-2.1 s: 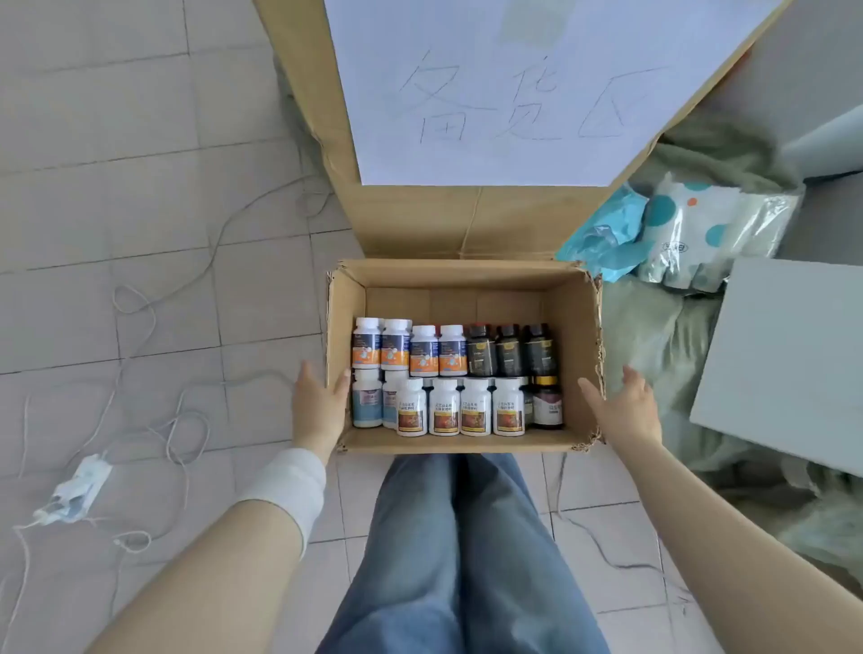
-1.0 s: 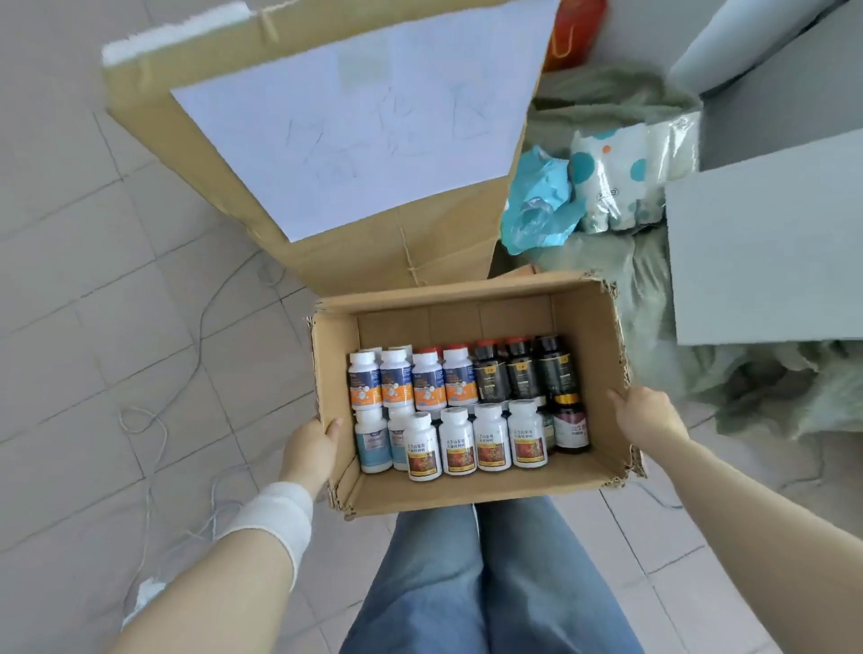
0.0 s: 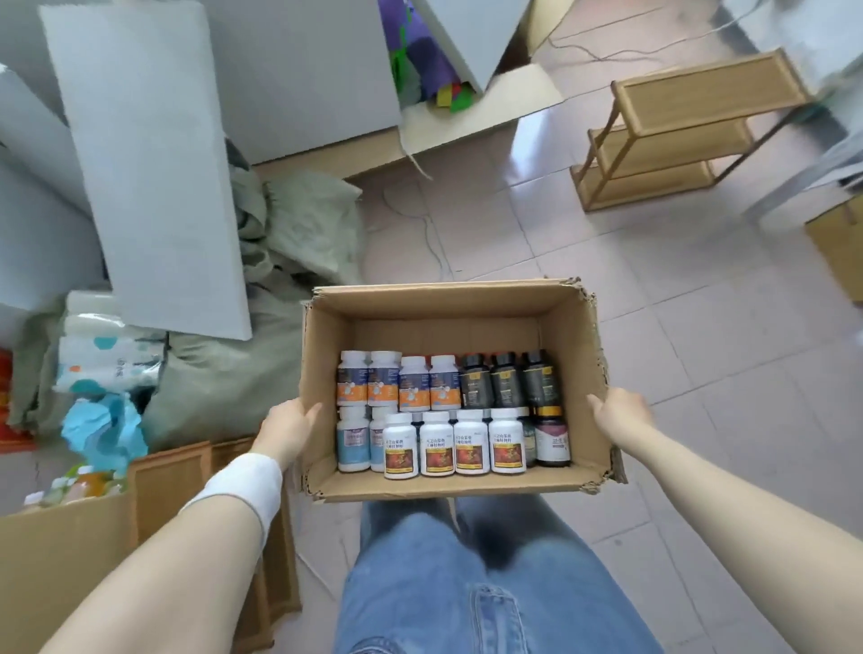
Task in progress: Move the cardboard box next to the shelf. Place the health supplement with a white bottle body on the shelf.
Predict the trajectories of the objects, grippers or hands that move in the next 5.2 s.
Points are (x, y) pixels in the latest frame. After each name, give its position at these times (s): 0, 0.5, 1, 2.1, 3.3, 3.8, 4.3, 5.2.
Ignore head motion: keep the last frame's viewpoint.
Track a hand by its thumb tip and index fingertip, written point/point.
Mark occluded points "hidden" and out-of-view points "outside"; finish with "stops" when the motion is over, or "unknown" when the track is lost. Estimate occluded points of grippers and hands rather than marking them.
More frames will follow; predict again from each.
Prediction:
open cardboard box: (456, 388) (642, 233) (764, 131) (787, 29) (752, 33) stops
white bottle with brown label: (507, 441) (675, 294) (791, 181) (830, 44) (805, 42) (783, 75) (841, 10) outside
white bottle with brown label: (471, 442) (640, 282) (758, 168) (806, 45) (788, 41) (763, 78) outside outside
white bottle with brown label: (436, 444) (602, 278) (717, 166) (775, 57) (760, 62) (760, 62) (760, 62) hidden
white bottle with brown label: (401, 446) (569, 266) (691, 147) (763, 44) hidden hidden (783, 18) hidden
orange and blue label bottle: (445, 383) (625, 228) (746, 128) (769, 31) (739, 44) (739, 44) hidden hidden
orange and blue label bottle: (414, 384) (595, 220) (716, 121) (745, 37) (718, 52) (718, 52) hidden hidden
orange and blue label bottle: (383, 379) (569, 204) (697, 102) (729, 28) (714, 37) (714, 37) (714, 37) hidden
orange and blue label bottle: (352, 379) (540, 197) (667, 96) (701, 38) (678, 59) (678, 59) (678, 59) hidden
left hand: (318, 401)/(311, 410) (508, 202)/(498, 219) (638, 91)/(633, 105) (695, 38)/(682, 56) (773, 28)/(751, 34) (766, 66)/(738, 78) outside outside
right hand: (592, 391)/(606, 403) (787, 276)/(791, 298) outside outside (825, 37)/(823, 38) (780, 78)/(785, 82) (843, 11)/(832, 22) outside

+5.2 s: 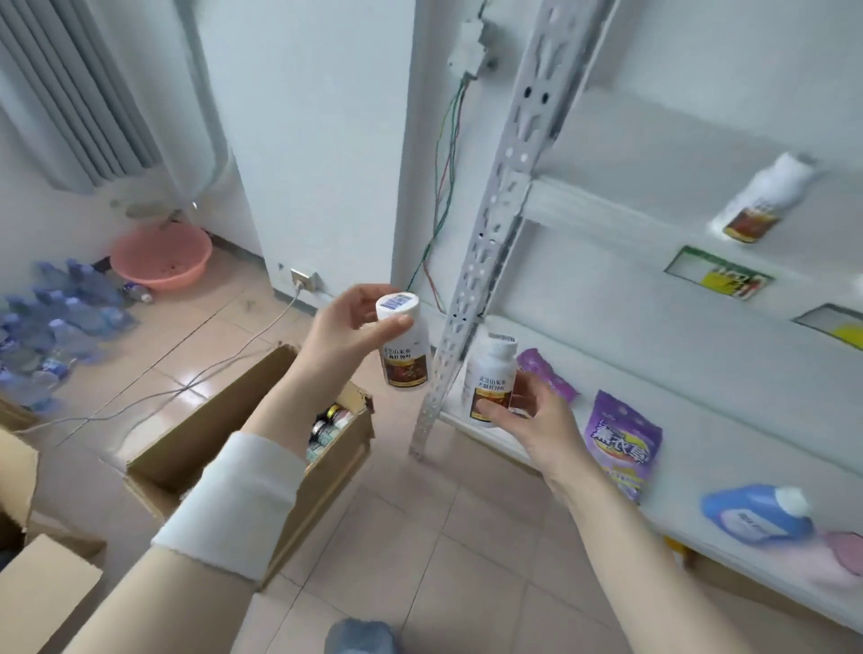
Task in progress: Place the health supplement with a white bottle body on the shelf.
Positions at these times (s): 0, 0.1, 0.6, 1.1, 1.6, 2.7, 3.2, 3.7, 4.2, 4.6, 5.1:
white bottle with brown label: (489, 378) (561, 379) outside outside (777, 103) (739, 125) (745, 114) stops
white bottle with brown label: (402, 340) (474, 331) (811, 223) (810, 42) (733, 99) (732, 103) (735, 95) stops
left hand: (410, 320)/(405, 294) (479, 307)/(477, 282) outside outside (770, 73)/(766, 59) (757, 87)/(757, 69) (775, 20)/outside (733, 82)/(746, 27) (333, 244)/(333, 218) (189, 407)/(188, 394) (242, 486)/(230, 497)
right hand: (472, 405)/(487, 378) (536, 407)/(557, 379) outside outside (752, 119)/(775, 99) (717, 138)/(740, 121) (810, 102)/(844, 62) (862, 123)/outside (454, 254)/(460, 210) (285, 381)/(287, 355) (283, 459)/(290, 447)

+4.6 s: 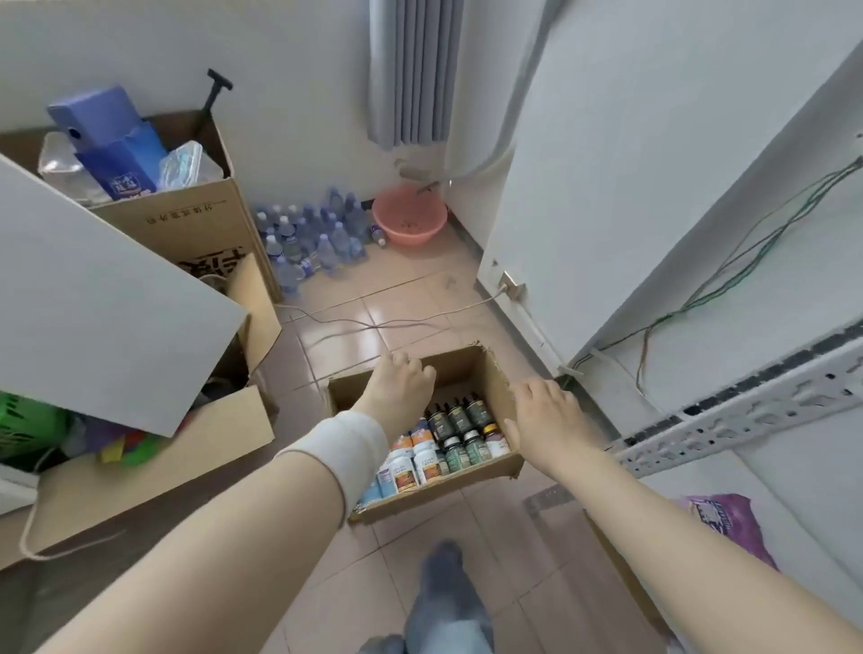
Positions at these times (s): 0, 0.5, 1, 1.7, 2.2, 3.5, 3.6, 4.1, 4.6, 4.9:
white bottle with brown label: (427, 464) (427, 464) (428, 469) (452, 427) (602, 477) outside outside outside outside outside
white bottle with brown label: (402, 471) (402, 471) (404, 480) (406, 417) (527, 431) outside outside outside outside outside
left hand: (414, 385)/(417, 371) (396, 455)/(382, 456) (407, 455)/(392, 463) (411, 405)/(399, 401) (540, 411)/(534, 402) outside outside outside outside outside
right hand: (503, 411)/(512, 384) (437, 454)/(445, 444) (423, 473)/(437, 464) (444, 432)/(459, 423) (584, 487)/(600, 471) outside outside outside outside outside

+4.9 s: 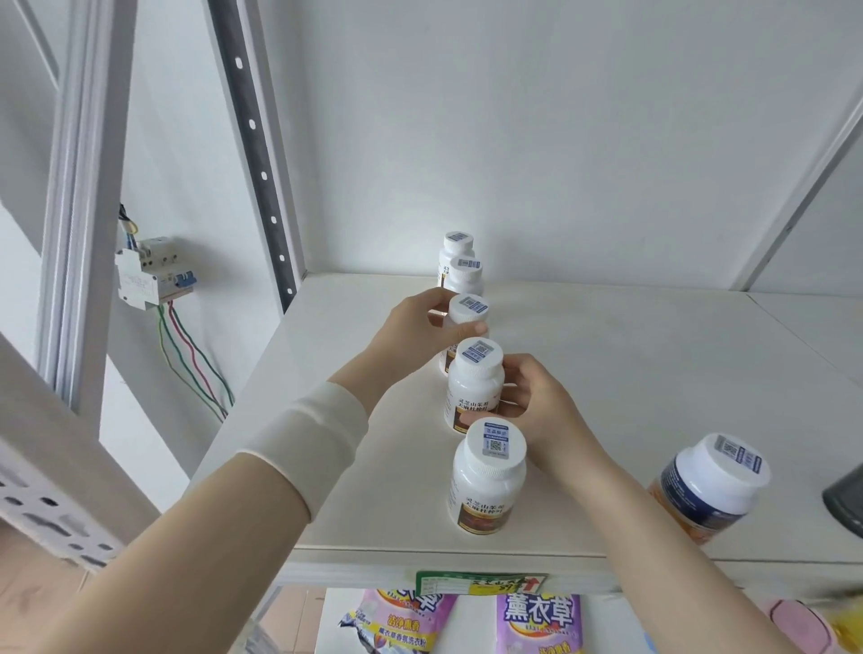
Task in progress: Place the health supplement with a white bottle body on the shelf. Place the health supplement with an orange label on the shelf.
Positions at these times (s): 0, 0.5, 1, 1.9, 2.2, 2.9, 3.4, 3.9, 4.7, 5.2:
orange and blue label bottle: outside outside outside outside outside outside outside outside hidden (840, 368)
left hand: (484, 324)/(473, 307) (419, 303)/(397, 265) outside outside outside outside outside outside unknown
right hand: (453, 422)/(480, 368) (509, 378)/(530, 306) outside outside outside outside outside outside unknown

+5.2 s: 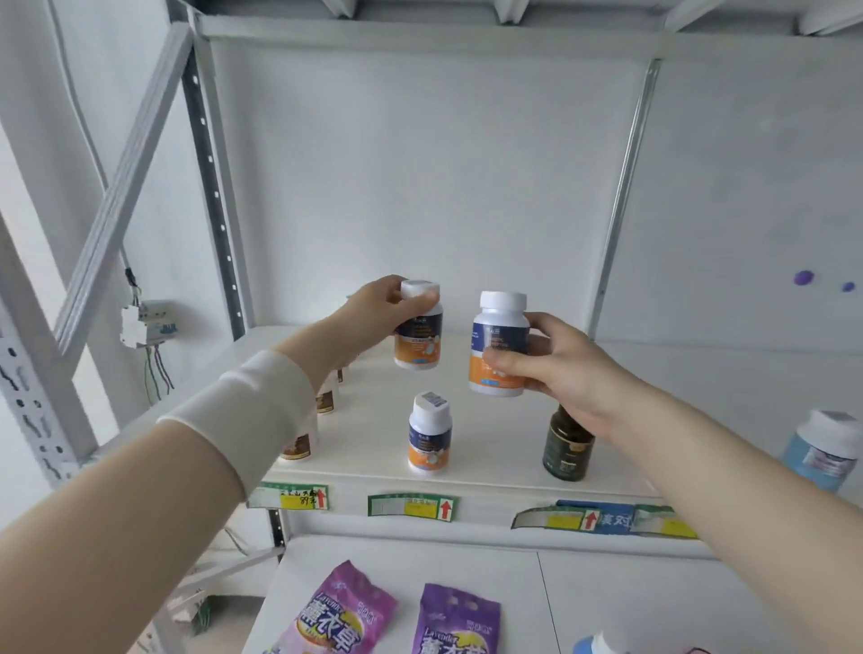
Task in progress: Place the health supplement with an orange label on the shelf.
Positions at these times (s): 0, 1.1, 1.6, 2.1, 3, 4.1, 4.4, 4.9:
orange and blue label bottle: (499, 344) (434, 347) (431, 342) (433, 335) stops
left hand: (435, 293)/(426, 300) (439, 315)/(433, 307) (435, 296)/(429, 288) (345, 306)/(349, 275) outside outside outside outside
right hand: (481, 358)/(491, 321) (419, 352)/(433, 331) (426, 343)/(444, 318) (422, 327)/(425, 294) outside outside outside outside

